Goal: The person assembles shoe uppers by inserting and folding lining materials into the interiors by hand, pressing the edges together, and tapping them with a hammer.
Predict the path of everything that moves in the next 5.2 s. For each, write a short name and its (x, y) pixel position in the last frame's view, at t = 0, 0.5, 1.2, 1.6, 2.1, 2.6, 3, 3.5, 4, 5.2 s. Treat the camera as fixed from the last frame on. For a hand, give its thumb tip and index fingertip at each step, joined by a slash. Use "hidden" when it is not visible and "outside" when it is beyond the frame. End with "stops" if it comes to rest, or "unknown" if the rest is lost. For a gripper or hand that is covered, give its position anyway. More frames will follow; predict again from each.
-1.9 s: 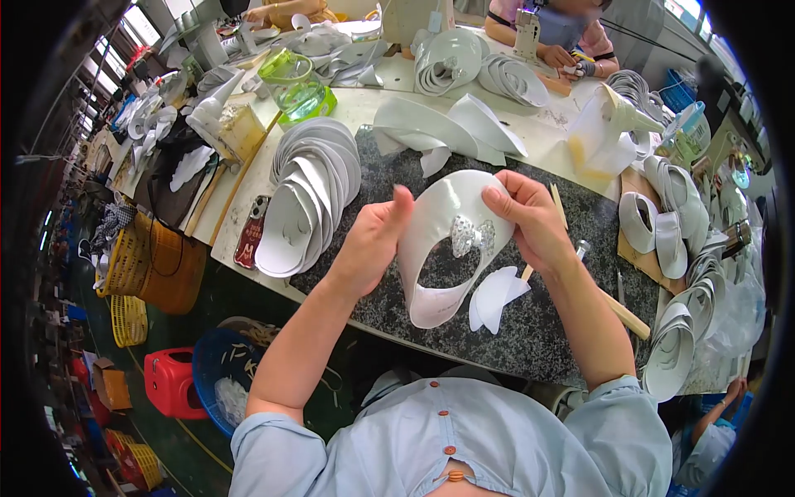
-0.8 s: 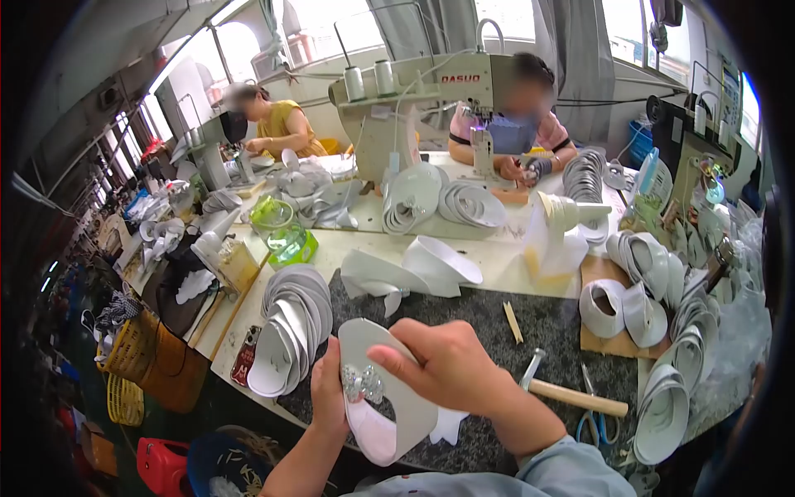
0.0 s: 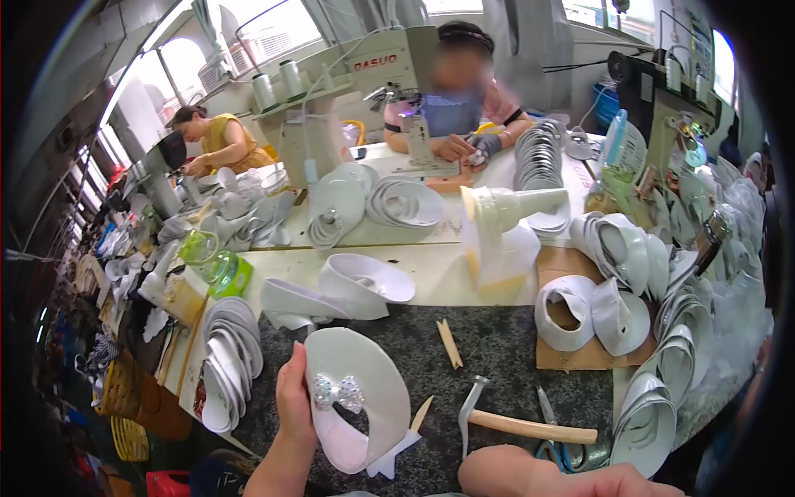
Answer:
white shoe upper with sparkly bow: (356, 398) (343, 401) (302, 381) (328, 379) (309, 389) (312, 393) (319, 394) (314, 378) (314, 373) (224, 367)
left hand: (292, 344)/(328, 350) (283, 350)/(314, 353) (234, 347)/(262, 359) (251, 389)/(277, 369) (263, 419)/(264, 382) (263, 422)/(262, 385) (260, 409)/(269, 386) (296, 449)/(284, 430) (285, 439)/(282, 439) (206, 342)/(203, 320)

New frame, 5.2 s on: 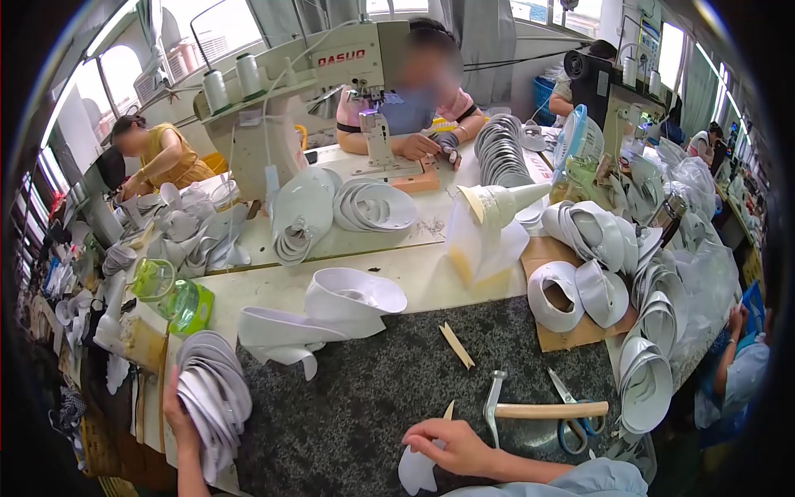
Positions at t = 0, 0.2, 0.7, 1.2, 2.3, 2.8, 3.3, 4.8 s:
white shoe upper with sparkly bow: (209, 416) (205, 392) (205, 407) stops
plain white shoe upper: (353, 299) (353, 299) (353, 299) (353, 299) (341, 428) (329, 422) stops
bunch of white lining pieces: (417, 468) (417, 468) (417, 468) (417, 468) (417, 468) (420, 466) (406, 445) (436, 444)
pointed bamboo spatula: (448, 411) (448, 411) (448, 411) (448, 411) (448, 411) (441, 416) (433, 422) (447, 374)
left hand: (183, 392)/(174, 367) (184, 376)/(174, 353) (179, 404)/(160, 365) (334, 344)/(345, 304) (306, 430)/(305, 415) (371, 477)/(361, 457) (403, 447)/(402, 435) (423, 413)/(420, 412)
right hand: (410, 442)/(405, 439) (415, 438)/(413, 437) (414, 447)/(411, 443) outside outside/(409, 487) (433, 451)/(434, 439) (447, 431)/(431, 426) (441, 423)/(450, 420)

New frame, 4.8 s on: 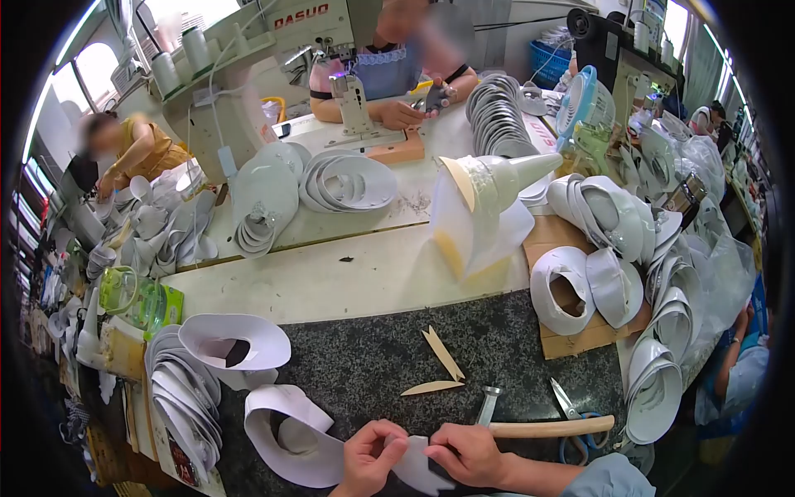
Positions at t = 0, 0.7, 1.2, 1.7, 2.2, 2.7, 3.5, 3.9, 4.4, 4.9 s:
bunch of white lining pieces: (419, 466) (409, 465) (412, 465) (413, 466) (323, 473) outside (418, 479) (413, 471) (413, 462) (412, 474)
left hand: (401, 440)/(398, 437) (393, 438)/(392, 435) (391, 436)/(388, 435) (396, 432)/(396, 434) (241, 394)/(252, 382) (432, 453)/(427, 447) (410, 441)/(417, 439) (407, 434)/(414, 438) (408, 427)/(413, 435) (400, 432)/(407, 436)
right hand: (422, 453)/(433, 448) (427, 448)/(441, 450) (423, 451)/(433, 448) (424, 451)/(434, 452) (434, 430)/(445, 440) (431, 437)/(437, 439) stops

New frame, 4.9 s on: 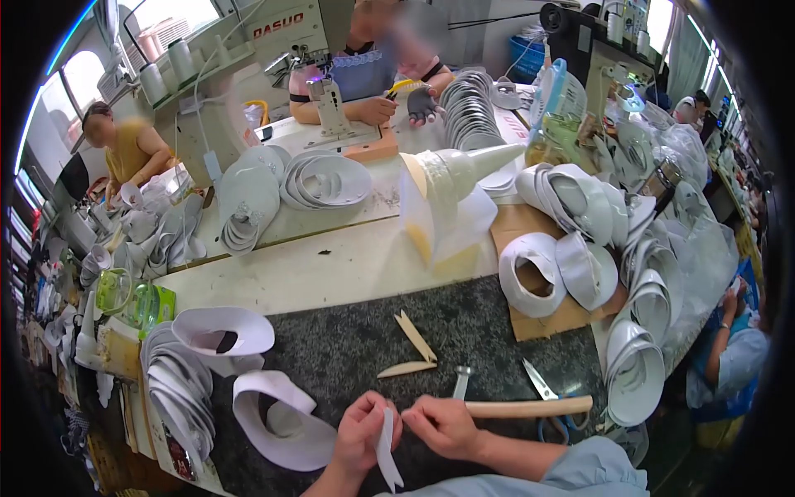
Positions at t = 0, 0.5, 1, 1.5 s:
bunch of white lining pieces: (388, 450) (399, 479) outside (375, 415)
left hand: (374, 409)/(382, 413) (355, 451)/(363, 451) outside outside
right hand: (404, 417)/(409, 420) (405, 449)/(411, 447) outside/(358, 495) (345, 384)/(360, 379)

